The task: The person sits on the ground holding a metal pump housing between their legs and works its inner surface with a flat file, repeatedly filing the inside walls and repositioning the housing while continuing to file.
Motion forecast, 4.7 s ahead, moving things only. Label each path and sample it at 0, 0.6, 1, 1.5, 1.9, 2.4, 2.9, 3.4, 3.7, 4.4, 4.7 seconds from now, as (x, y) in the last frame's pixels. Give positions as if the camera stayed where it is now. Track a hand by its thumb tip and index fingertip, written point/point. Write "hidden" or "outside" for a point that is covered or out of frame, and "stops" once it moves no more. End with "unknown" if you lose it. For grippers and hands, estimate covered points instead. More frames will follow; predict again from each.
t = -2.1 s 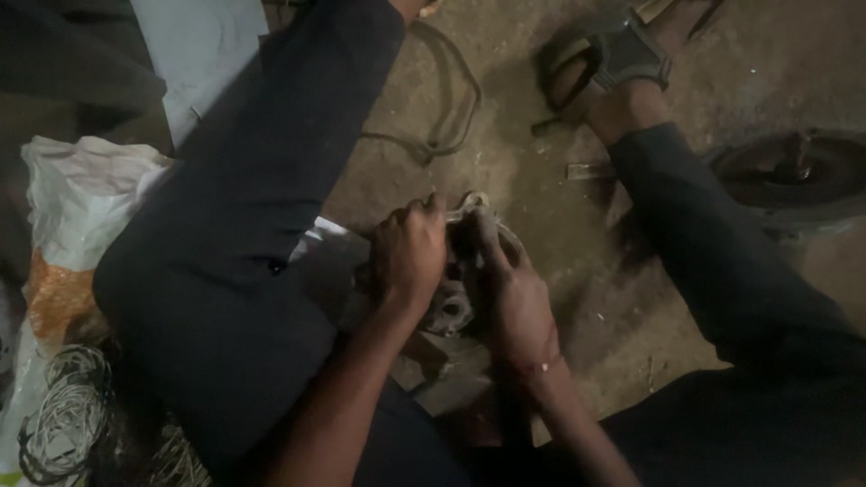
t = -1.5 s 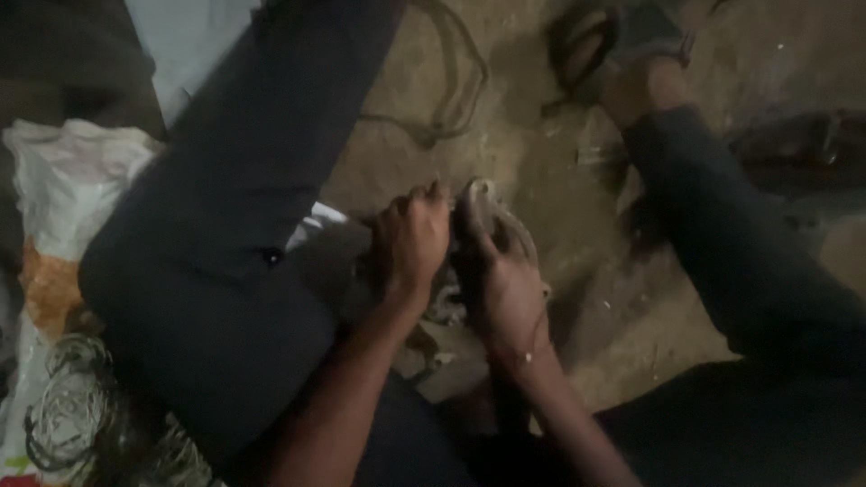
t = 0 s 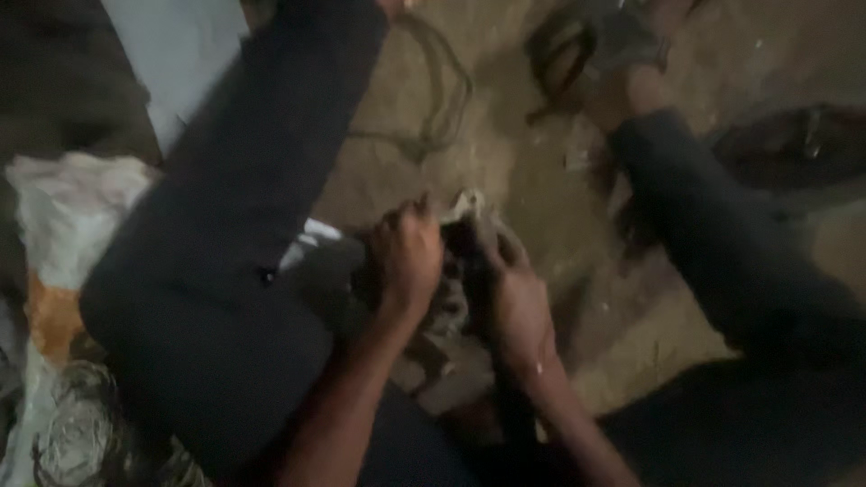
round metal pump housing: (452, 275) (442, 277) (463, 249) (466, 256) (483, 265) (453, 271) (417, 269) (405, 258) (384, 268) (394, 257) (406, 238)
flat metal file with green handle: (498, 331) (491, 342) (541, 322) (661, 269) (693, 411) (704, 472) outside (661, 447) (616, 456) outside outside
left hand: (429, 210)/(421, 228) (405, 186)/(396, 221) (435, 154)/(426, 166) (432, 164)/(422, 172) (449, 176)/(450, 152) (408, 147)/(406, 109) (364, 145)/(365, 85) (356, 140)/(358, 78) (332, 144)/(333, 113) (328, 106)/(331, 65) (330, 63)/(337, 16)
right hand: (476, 268)/(477, 209) (457, 265)/(455, 178) (493, 221)/(507, 119) (623, 177)/(641, 97) (657, 358)/(657, 299) (642, 406)/(625, 296) (613, 413)/(585, 281) (618, 396)/(581, 254) (587, 410)/(542, 281) (608, 427)/(588, 245) (646, 386)/(609, 241)

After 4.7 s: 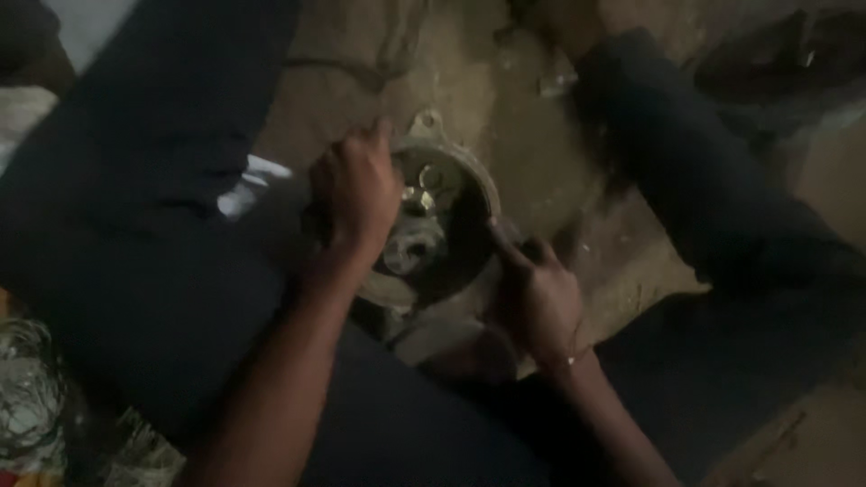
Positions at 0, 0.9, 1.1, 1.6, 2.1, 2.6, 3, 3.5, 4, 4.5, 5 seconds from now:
flat metal file with green handle: (525, 308) (526, 288) (524, 272) (522, 274) (517, 276) (517, 259) (518, 267) (511, 269) (517, 262) (521, 268) (515, 246)
left hand: (376, 147)/(378, 125) (382, 143)/(380, 134) (384, 134)/(382, 124) (384, 127)/(370, 139) (378, 142)/(376, 123) (377, 142)/(376, 124) (380, 136)/(378, 137) (380, 135)/(377, 148) (381, 127)/(371, 156) (381, 139)/(377, 143) (385, 137)/(382, 145)
right hand: (508, 278)/(489, 223) (512, 251)/(493, 199) (510, 250)/(492, 197) (503, 249)/(488, 204) (504, 249)/(486, 203) (496, 244)/(485, 215) (506, 243)/(482, 185) (501, 244)/(476, 199) (499, 237)/(473, 190) (501, 239)/(484, 209) (494, 234)/(491, 219)

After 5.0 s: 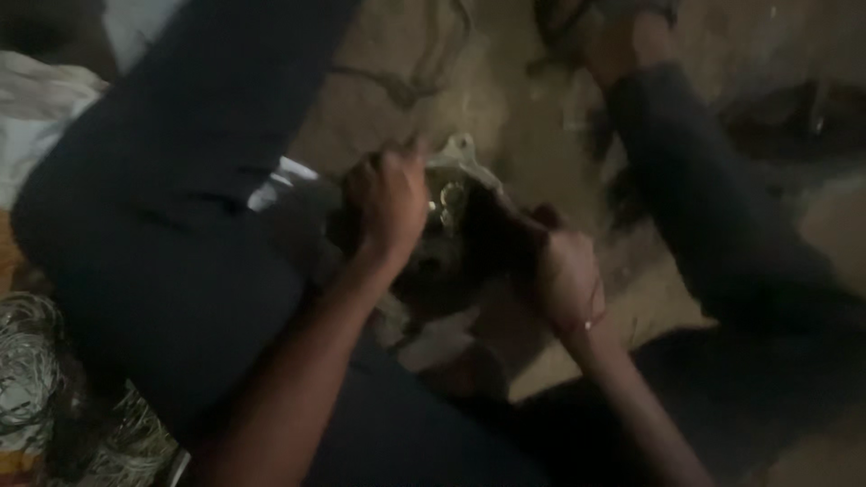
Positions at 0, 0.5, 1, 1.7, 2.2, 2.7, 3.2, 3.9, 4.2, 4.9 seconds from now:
round metal pump housing: (430, 239) (427, 242) (424, 243) (421, 247) (422, 254) (421, 245) (416, 261) stops
flat metal file with green handle: (539, 277) (534, 285) (530, 280) (516, 276) (594, 318) (586, 318) (592, 319) (593, 323) (591, 322) (562, 349)
left hand: (415, 152)/(410, 159) (407, 158)/(406, 152) (409, 160)/(405, 163) (407, 166)/(402, 157) (396, 185)/(401, 162) (388, 179)/(383, 159) (383, 191)/(383, 175) (391, 198)/(383, 176) (393, 203)/(382, 185) (410, 199)/(395, 188)
right hand: (517, 262)/(516, 247) (514, 255)/(507, 231) (513, 260)/(507, 228) (500, 235)/(483, 199) (564, 268)/(590, 193) (587, 267)/(588, 230) (599, 261)/(588, 235) (613, 256)/(580, 249) (609, 259)/(579, 246) (573, 284)/(613, 239)

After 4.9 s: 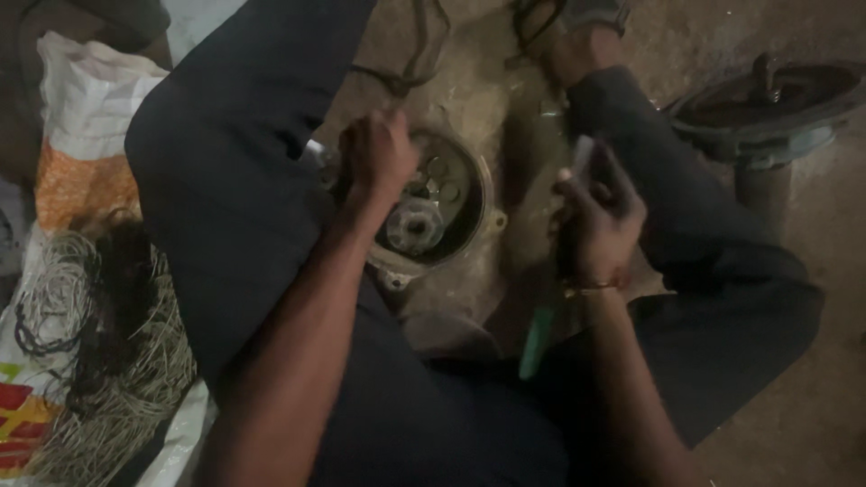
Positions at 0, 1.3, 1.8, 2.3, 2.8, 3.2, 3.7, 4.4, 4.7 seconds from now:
round metal pump housing: (417, 200) (431, 177) (431, 177) (431, 177) (435, 175) (433, 172) (439, 173) stops
flat metal file with green handle: (559, 257) (495, 221) (510, 236) (522, 252) (533, 246) (537, 245) (537, 239) (538, 233) (537, 224)
left hand: (416, 134)/(402, 124) (510, 328)/(500, 315) (505, 295)/(499, 287) (536, 258)/(512, 256) (525, 211)/(519, 214) (525, 213)/(520, 215) (526, 210)/(523, 211) (526, 212)/(521, 216) (526, 205)/(522, 209)
right hand: (564, 177)/(604, 141) (478, 188)/(478, 148) (517, 245)/(524, 210) (543, 315)/(543, 267) (548, 310)/(547, 264) (546, 313)/(548, 268) (548, 308)/(549, 262) (562, 299)/(554, 251) (571, 299)/(551, 243)

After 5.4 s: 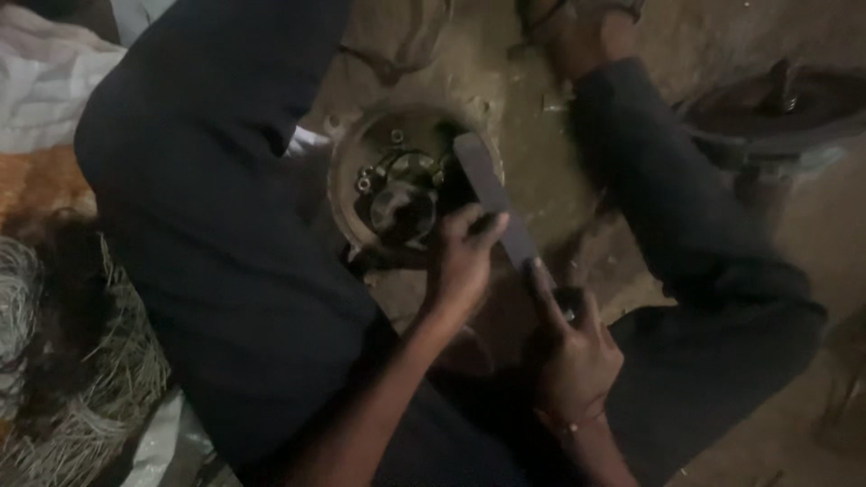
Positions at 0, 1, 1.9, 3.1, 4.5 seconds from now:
round metal pump housing: (414, 184) (417, 190) (424, 189) (428, 191) (437, 185)
flat metal file with green handle: (518, 243) (520, 229) (535, 208) (541, 152) (503, 131)
left hand: (504, 220)/(494, 213) (485, 270)/(474, 237) (484, 272)/(476, 244) (493, 259)/(486, 250) (497, 242)/(481, 223)
right hand: (554, 326)/(540, 274) (563, 306)/(540, 242) (579, 284)/(551, 213) (607, 184)/(562, 148) (575, 145)/(534, 121)

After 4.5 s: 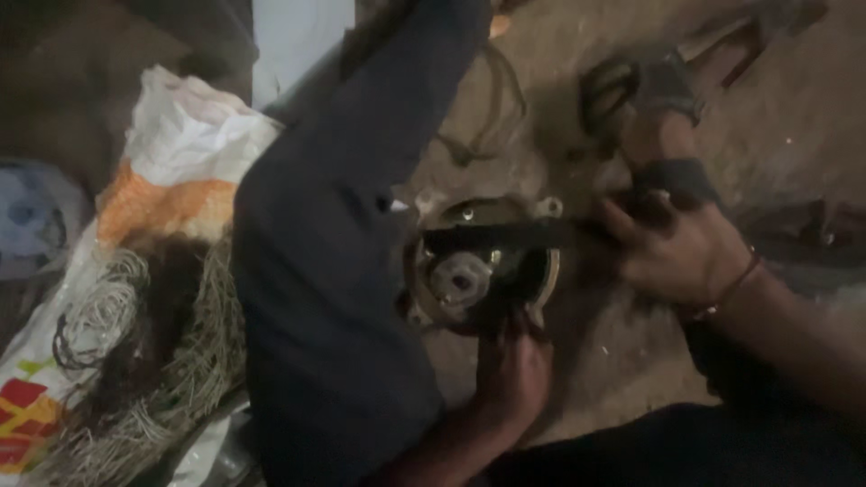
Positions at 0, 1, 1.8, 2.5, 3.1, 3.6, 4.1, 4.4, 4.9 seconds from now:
round metal pump housing: (482, 264) (487, 258) (484, 263) (471, 262) (478, 266) (472, 257) (470, 260) (471, 260) (495, 240)
flat metal file with green handle: (562, 235) (599, 240) (575, 358) (567, 340) (569, 315) (559, 330) (562, 335) (560, 329) (518, 259)
left hand: (534, 332)/(521, 310) (546, 339)/(533, 320) (489, 257)/(479, 254) (470, 199)/(485, 183) (512, 263)/(485, 235) (549, 292)/(536, 292) (550, 299)/(544, 306) (547, 295)/(535, 301) outside
right hand: (631, 262)/(593, 232) (661, 278)/(633, 247) (599, 428)/(594, 367) (586, 406)/(582, 366) (591, 374)/(586, 314) (566, 406)/(571, 353) (576, 403)/(570, 357) (573, 398)/(571, 343) unknown

